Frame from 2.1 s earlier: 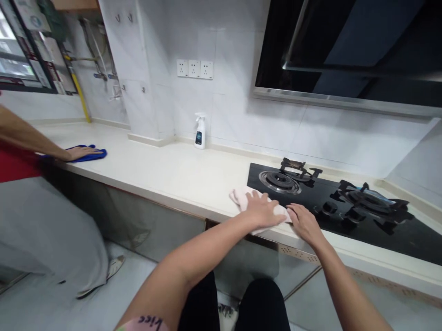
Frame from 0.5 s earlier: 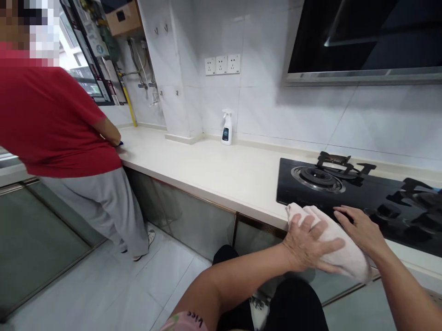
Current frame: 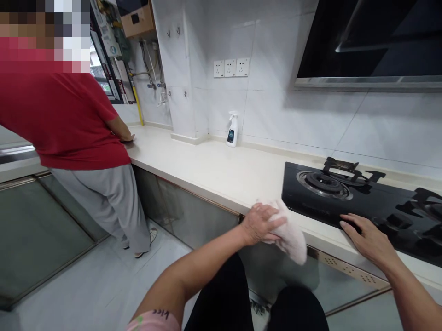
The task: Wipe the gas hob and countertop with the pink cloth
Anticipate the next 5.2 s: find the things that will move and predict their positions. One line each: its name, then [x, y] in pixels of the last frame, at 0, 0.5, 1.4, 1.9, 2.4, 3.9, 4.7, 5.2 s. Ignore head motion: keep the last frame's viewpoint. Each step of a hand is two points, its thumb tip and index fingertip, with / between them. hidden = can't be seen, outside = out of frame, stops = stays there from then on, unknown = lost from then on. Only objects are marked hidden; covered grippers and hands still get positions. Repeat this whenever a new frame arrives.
pink cloth: [285, 230] [202, 194] [286, 227] [191, 190] [183, 192] [271, 174] [209, 175] [257, 177]
left hand: [281, 242]/[283, 221] [197, 199]/[204, 182] [295, 249]/[297, 226] [190, 196]/[197, 181] [191, 181]/[197, 177] [287, 168]/[280, 166] [219, 167]/[213, 163] [271, 173]/[264, 167]

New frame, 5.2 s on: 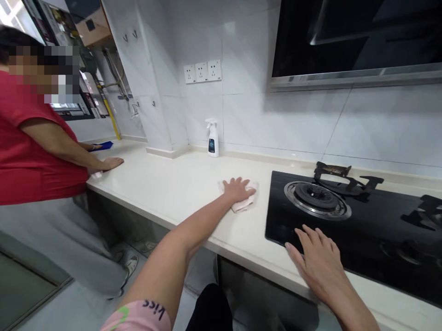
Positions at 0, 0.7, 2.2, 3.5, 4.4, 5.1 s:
pink cloth: [240, 195] [194, 214] [188, 231] [280, 271] [265, 255] outside
left hand: [255, 190]/[248, 182] [206, 205]/[204, 194] [184, 243]/[188, 214] [266, 278]/[274, 249] [230, 218]/[232, 209] [236, 216]/[232, 213]
right hand: [291, 245]/[296, 232] [294, 248]/[298, 234] [296, 243]/[299, 228] [293, 239]/[295, 228] [239, 264]/[249, 238] outside

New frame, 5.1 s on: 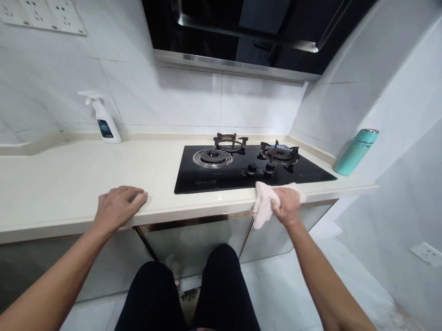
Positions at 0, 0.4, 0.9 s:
pink cloth: [271, 201] [279, 199] [180, 215]
right hand: [271, 199]/[270, 192] [289, 192]/[290, 189] [165, 228]/[163, 216]

